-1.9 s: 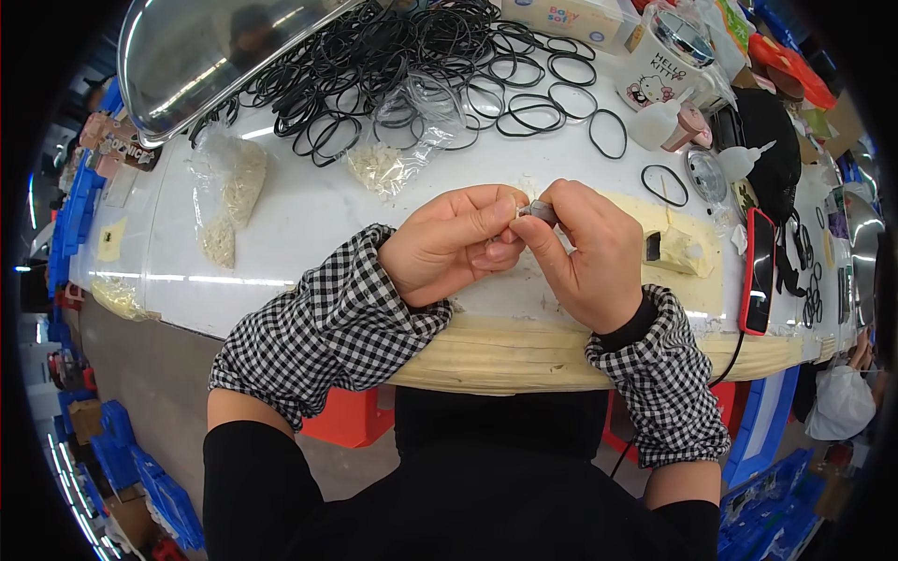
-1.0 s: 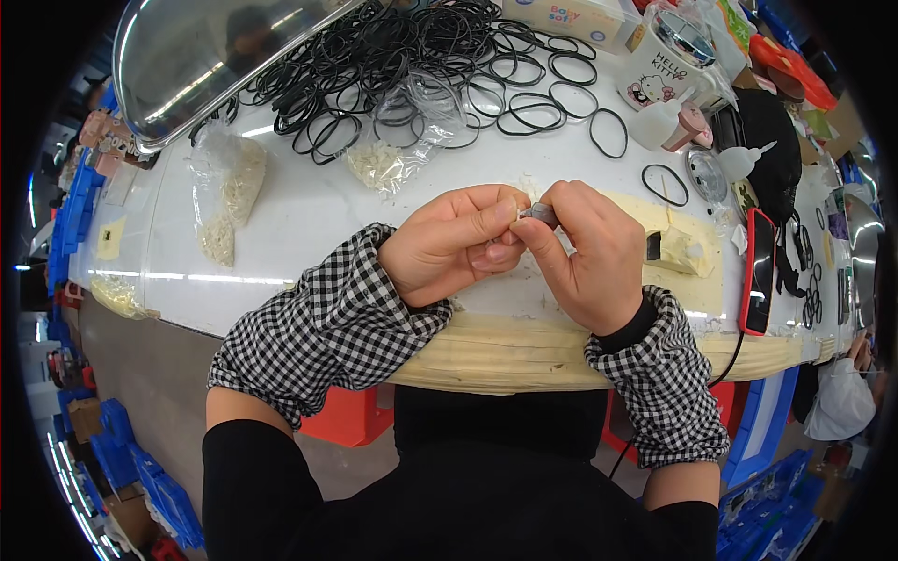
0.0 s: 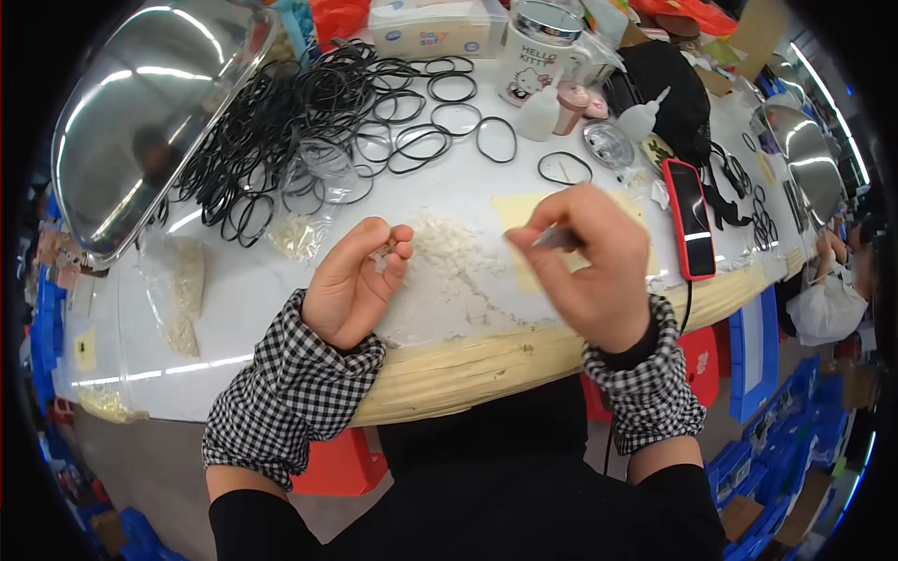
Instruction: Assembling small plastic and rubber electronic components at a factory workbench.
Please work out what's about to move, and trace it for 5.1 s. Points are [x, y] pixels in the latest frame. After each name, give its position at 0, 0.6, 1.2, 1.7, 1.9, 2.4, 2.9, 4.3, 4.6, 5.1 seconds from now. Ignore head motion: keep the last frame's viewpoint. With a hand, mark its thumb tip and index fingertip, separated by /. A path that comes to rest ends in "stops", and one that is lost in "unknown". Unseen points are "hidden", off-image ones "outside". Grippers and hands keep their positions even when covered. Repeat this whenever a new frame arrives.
small metal craft knife: [557, 238] [702, 207] [512, 274] [531, 234] [714, 220] [713, 221] [434, 276] [460, 273] [482, 265] [475, 250]
handful of small white plastic parts: [382, 255] [370, 249] [365, 243] [360, 243] [358, 242] [357, 238] [351, 231] [414, 241] [417, 244] [420, 249]
left hand: [375, 231]/[385, 230] [367, 230]/[376, 218] [360, 223]/[370, 212] unknown
right hand: [521, 235]/[553, 223] [673, 212]/[706, 204] [517, 277]/[530, 254] [549, 232]/[546, 216] [719, 207]/[714, 208] [725, 209]/[719, 213] [460, 269]/[462, 261] [444, 262]/[421, 229] [438, 257]/[436, 238] [432, 264]/[439, 241]

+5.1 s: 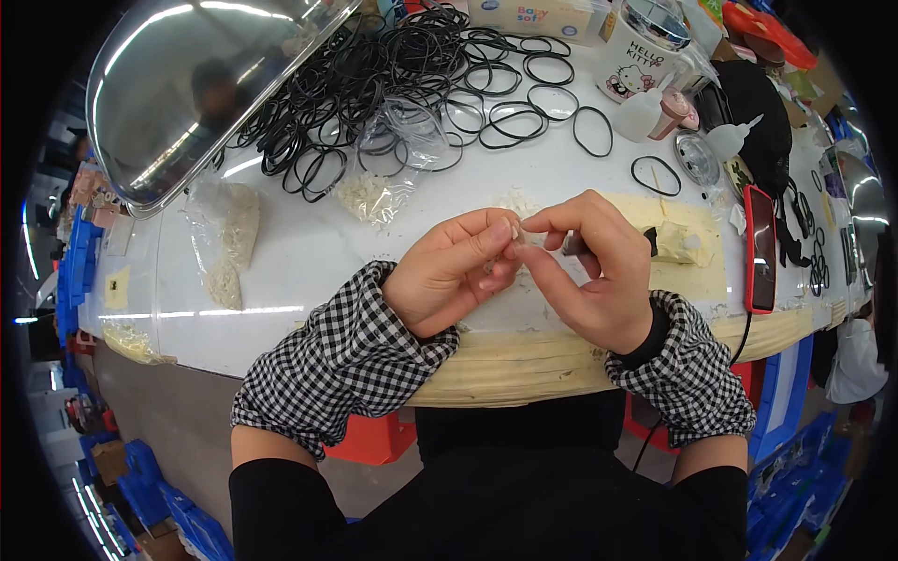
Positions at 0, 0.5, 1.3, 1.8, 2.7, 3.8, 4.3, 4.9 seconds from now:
small metal craft knife: [574, 245] [536, 235] [536, 243] [538, 250] [538, 270] hidden [541, 243] [542, 248]
handful of small white plastic parts: [514, 233] [512, 238] [516, 243] [514, 246] [459, 228] [518, 245] [520, 247] [523, 253]
left hand: [500, 217]/[516, 243] [495, 224]/[519, 237] [502, 227]/[505, 247] [499, 228]/[512, 247] [466, 193]/[480, 190] [502, 230]/[522, 245] [503, 233]/[520, 251] [505, 239]/[525, 254]
right hand: [526, 252]/[538, 229] [511, 252]/[548, 243] [511, 259]/[547, 254] [511, 265]/[550, 258] [543, 284]/[554, 270] unknown

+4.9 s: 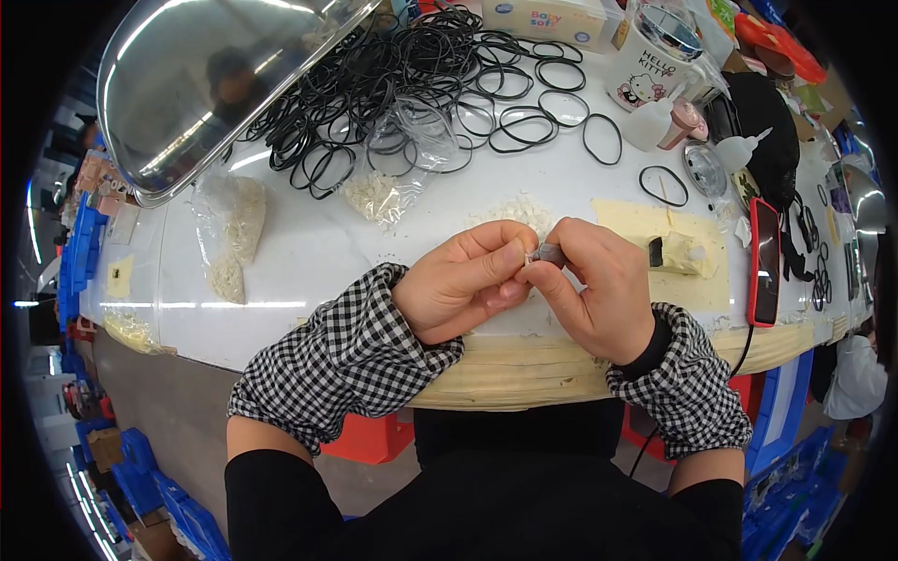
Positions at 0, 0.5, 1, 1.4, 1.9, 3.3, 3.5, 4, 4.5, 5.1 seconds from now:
small metal craft knife: [547, 254] [548, 256] [545, 259] [576, 238] [536, 273] [564, 256] [565, 257] [547, 243] [544, 250] [544, 251]
handful of small white plastic parts: [528, 258] [527, 258] [524, 261] [494, 240] [464, 227] [505, 276] [504, 277] [524, 245] [525, 248] [525, 253]
left hand: [510, 243]/[530, 259] [510, 244]/[527, 261] [510, 245]/[524, 261] [488, 209]/[508, 221] [464, 197]/[479, 190] [514, 232]/[544, 257] [512, 233]/[542, 255] [506, 225]/[526, 253] unknown
right hand: [521, 272]/[558, 263] [520, 275]/[556, 262] [519, 275]/[552, 267] [540, 261]/[568, 256] [538, 288]/[543, 270] [552, 260]/[546, 239] [548, 261]/[546, 237] [521, 260]/[558, 258] [519, 265]/[552, 266] [518, 268]/[552, 264]

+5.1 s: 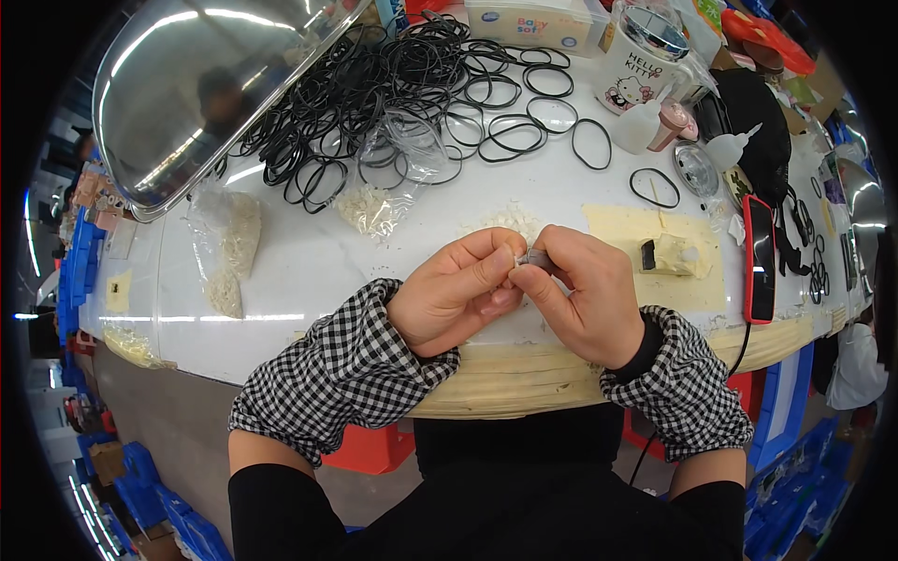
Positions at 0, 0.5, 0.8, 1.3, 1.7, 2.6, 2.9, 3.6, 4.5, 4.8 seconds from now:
small metal craft knife: [536, 258] [535, 258] [536, 259] [565, 241] [521, 275] [576, 255] [579, 261] [538, 249] [536, 254] [541, 265]
handful of small white plastic parts: [516, 261] [515, 261] [516, 262] [459, 238] [451, 231] [489, 282] [491, 285] [516, 255] [516, 258] [509, 246]
left hand: [504, 245]/[508, 268] [502, 248]/[512, 263] [502, 248]/[514, 262] [459, 208]/[471, 206] [448, 201]/[461, 194] [501, 242]/[522, 256] [503, 246]/[524, 256] [498, 242]/[520, 256] [500, 247]/[516, 255] [490, 235]/[510, 244]
right hand: [511, 276]/[545, 271] [509, 275]/[545, 273] [510, 277]/[544, 272] [534, 261]/[556, 252] [522, 290]/[530, 274] [535, 263]/[533, 244] [545, 266]/[536, 246] [515, 266]/[550, 261] [514, 269]/[546, 265] [517, 283]/[545, 273]

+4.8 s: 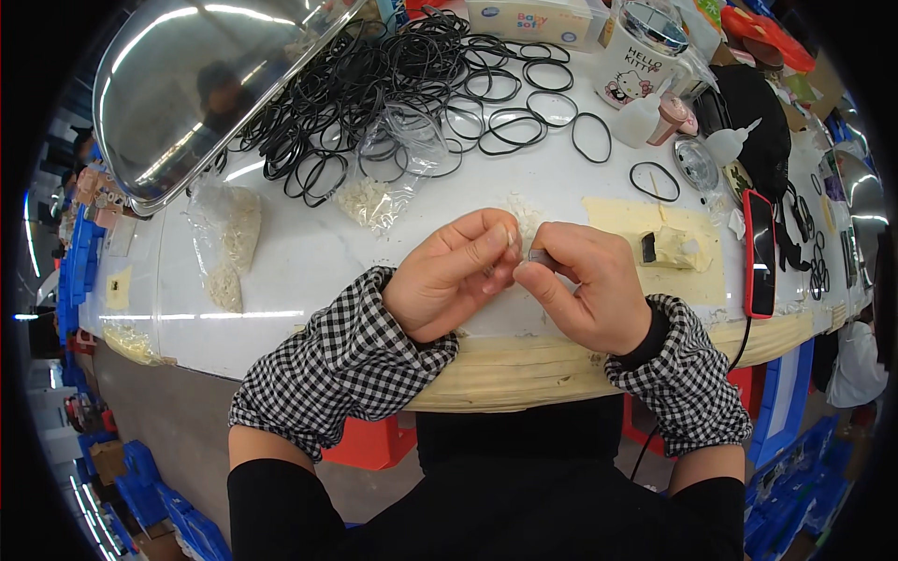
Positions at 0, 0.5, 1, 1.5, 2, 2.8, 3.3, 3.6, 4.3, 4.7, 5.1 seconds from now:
small metal craft knife: [542, 257] [503, 284] [578, 232] [572, 236] [577, 243] [572, 247] [543, 228] [532, 242] stops
handful of small white plastic parts: [509, 238] [463, 234] [477, 256] [481, 262] [487, 268] [515, 242] [508, 235] [511, 244] [512, 247] stops
left hand: [491, 227]/[510, 236] [471, 199]/[488, 204] [493, 221]/[508, 226] [497, 228]/[519, 238] [500, 231]/[521, 243] [501, 228]/[517, 241] [495, 215]/[508, 248] [492, 217]/[511, 246] [494, 227]/[510, 251] stops
right hand: [517, 274]/[545, 265] [509, 296]/[517, 280] [538, 239]/[551, 231] [535, 239]/[531, 225] [535, 244]/[528, 227] [530, 253]/[536, 241] [522, 258]/[546, 246] [509, 259]/[547, 257] [508, 260]/[541, 262] stops

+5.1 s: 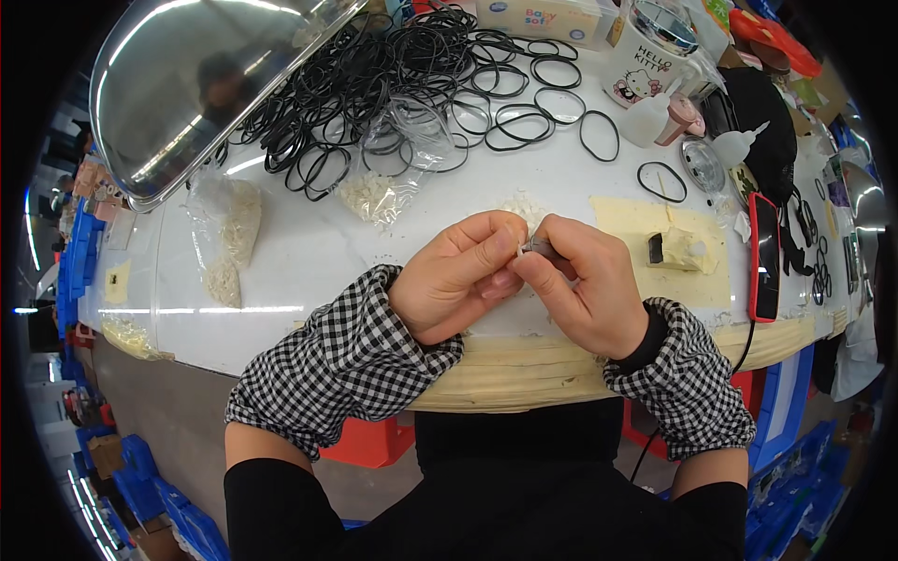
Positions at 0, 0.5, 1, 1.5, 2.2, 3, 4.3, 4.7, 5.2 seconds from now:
small metal craft knife: [539, 245] [558, 238] [541, 243] [591, 236] [583, 240] [545, 238] [548, 240] [554, 248] [532, 279]
handful of small white plastic parts: [519, 250] [459, 222] [465, 228] [501, 269] [484, 235] [525, 243] [526, 246] [493, 260] [467, 232]
left hand: [503, 224]/[518, 250] [454, 181]/[475, 181] [472, 196]/[494, 193] [514, 230]/[537, 244] [512, 228]/[526, 239] [508, 229]/[532, 246] [509, 233]/[529, 249] [502, 223]/[519, 238] [471, 200]/[486, 193]
right hand: [514, 264]/[549, 267] [543, 260]/[556, 245] [535, 254]/[540, 238] [541, 243]/[547, 227] [559, 248]/[544, 229] [522, 255]/[557, 248] [520, 257]/[561, 248] [528, 260]/[565, 255] [542, 287]/[545, 272]

